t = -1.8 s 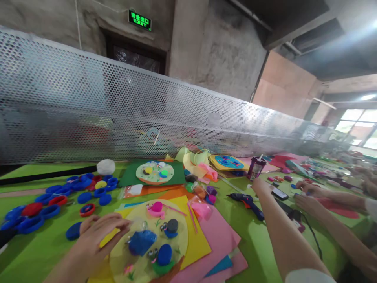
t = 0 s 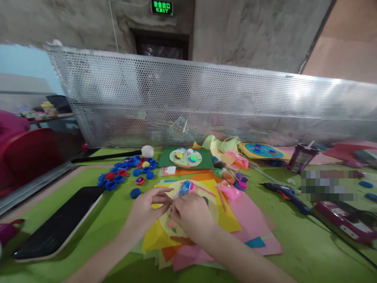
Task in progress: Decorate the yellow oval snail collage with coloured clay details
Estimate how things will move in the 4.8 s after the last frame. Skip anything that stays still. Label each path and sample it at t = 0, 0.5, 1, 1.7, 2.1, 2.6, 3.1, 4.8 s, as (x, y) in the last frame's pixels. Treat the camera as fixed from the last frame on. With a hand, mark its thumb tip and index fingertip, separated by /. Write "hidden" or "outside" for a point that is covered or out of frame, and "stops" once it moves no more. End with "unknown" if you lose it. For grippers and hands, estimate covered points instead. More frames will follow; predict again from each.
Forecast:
plastic bag of blue clay: (186, 188) (187, 189) (182, 190) (183, 201) (182, 205) (180, 208) (180, 203) (204, 177)
left hand: (169, 204)/(171, 191) (171, 208)/(176, 213) (174, 201)/(175, 200) (166, 196)/(165, 195) (170, 199)/(158, 168) (172, 198)/(154, 169) (171, 196)/(147, 168) (168, 181)/(161, 181)
right hand: (176, 206)/(175, 212) (180, 205)/(179, 212) (178, 206)/(181, 212) (185, 207)/(181, 190) (184, 211)/(179, 193) (179, 217)/(177, 198) (181, 213)/(176, 194) (208, 180)/(209, 174)

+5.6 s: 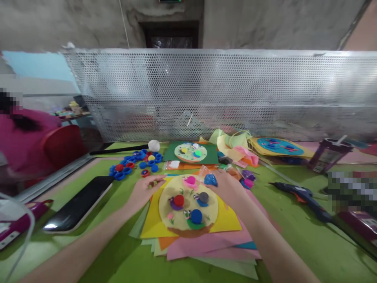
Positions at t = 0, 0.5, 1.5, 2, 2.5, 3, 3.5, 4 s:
plastic bag of blue clay: (210, 180) (210, 182) (206, 184) (208, 184) (208, 184) (214, 182) (223, 185) (202, 186)
left hand: (165, 181)/(166, 178) (168, 185)/(171, 177) (171, 189)/(175, 173) (170, 192)/(177, 178) (170, 191)/(178, 178) (169, 191)/(176, 177) (171, 191)/(175, 175) (172, 189)/(172, 173)
right hand: (208, 184)/(212, 178) (208, 186)/(210, 179) (205, 188)/(209, 182) (206, 188)/(209, 181) (207, 188)/(209, 181) (212, 187)/(215, 180) (222, 187)/(224, 180) (201, 193)/(200, 179)

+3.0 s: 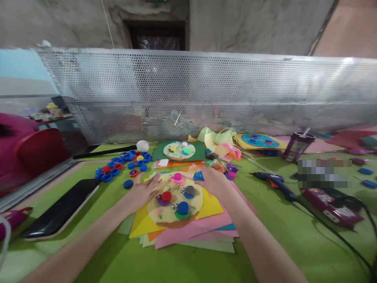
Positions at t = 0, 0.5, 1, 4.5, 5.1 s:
plastic bag of blue clay: (199, 176) (208, 179) (187, 181) (213, 176) (213, 183)
left hand: (158, 188)/(164, 174) (159, 188)/(163, 173) (159, 185)/(159, 171) (157, 185)/(156, 175) (159, 195)/(159, 192)
right hand: (198, 181)/(201, 174) (207, 180)/(209, 174) (187, 187)/(186, 175) (211, 180)/(213, 178) (186, 188)/(188, 185)

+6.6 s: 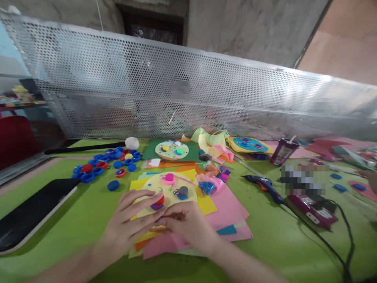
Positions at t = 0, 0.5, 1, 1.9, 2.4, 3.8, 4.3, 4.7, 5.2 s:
yellow oval snail collage on yellow sheet: (167, 202) (167, 202) (167, 202) (167, 202) (167, 202) (168, 201) (168, 205) (167, 212) (167, 213)
left hand: (152, 215)/(165, 213) (148, 202)/(155, 200) (151, 189)/(150, 190) (165, 205)/(166, 206) (159, 208)/(166, 203) (146, 193)/(150, 192) (144, 198)/(150, 194) (137, 194)/(147, 192) (142, 194)/(146, 196)
right hand: (158, 221)/(153, 222) (193, 179)/(189, 181) (192, 180)/(190, 181) (170, 201)/(170, 207) (187, 185)/(184, 185) (189, 188)/(189, 182) (193, 184)/(192, 182) (189, 190)/(190, 192) (190, 189)/(187, 189)

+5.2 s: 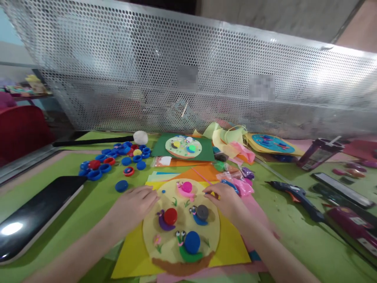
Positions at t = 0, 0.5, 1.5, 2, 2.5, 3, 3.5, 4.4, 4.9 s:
left hand: (152, 199)/(157, 200) (150, 200)/(155, 201) (151, 194)/(151, 198) (150, 194)/(152, 199) (152, 196)/(152, 200) (152, 196)/(152, 200) (151, 196)/(153, 200) (167, 227)/(182, 226) (166, 208)/(168, 188)
right hand: (206, 195)/(203, 194) (211, 197)/(205, 199) (207, 197)/(204, 200) (163, 258)/(164, 258) (166, 259)/(168, 264) (186, 272)/(157, 255) (186, 276)/(159, 253) (172, 229)/(177, 229) (212, 190)/(209, 191)

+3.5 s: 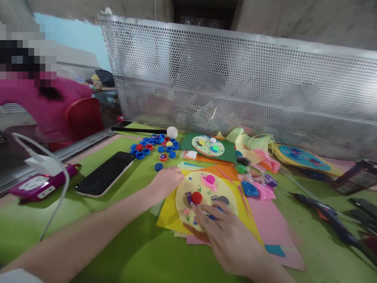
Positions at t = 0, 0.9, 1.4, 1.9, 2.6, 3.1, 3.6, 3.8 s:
plastic bag of blue clay: (250, 189) (250, 189) (250, 189) (235, 192) (207, 200) (202, 203) (195, 199) (193, 198)
left hand: (181, 178)/(181, 182) (198, 200)/(214, 198) (197, 186)/(202, 171) (196, 186)/(197, 174) (204, 210)/(208, 180) (201, 211)/(212, 191) (198, 202)/(208, 191) (201, 204)/(206, 181)
right hand: (211, 238)/(191, 216) (202, 203)/(205, 204) (235, 183)/(233, 183) unknown

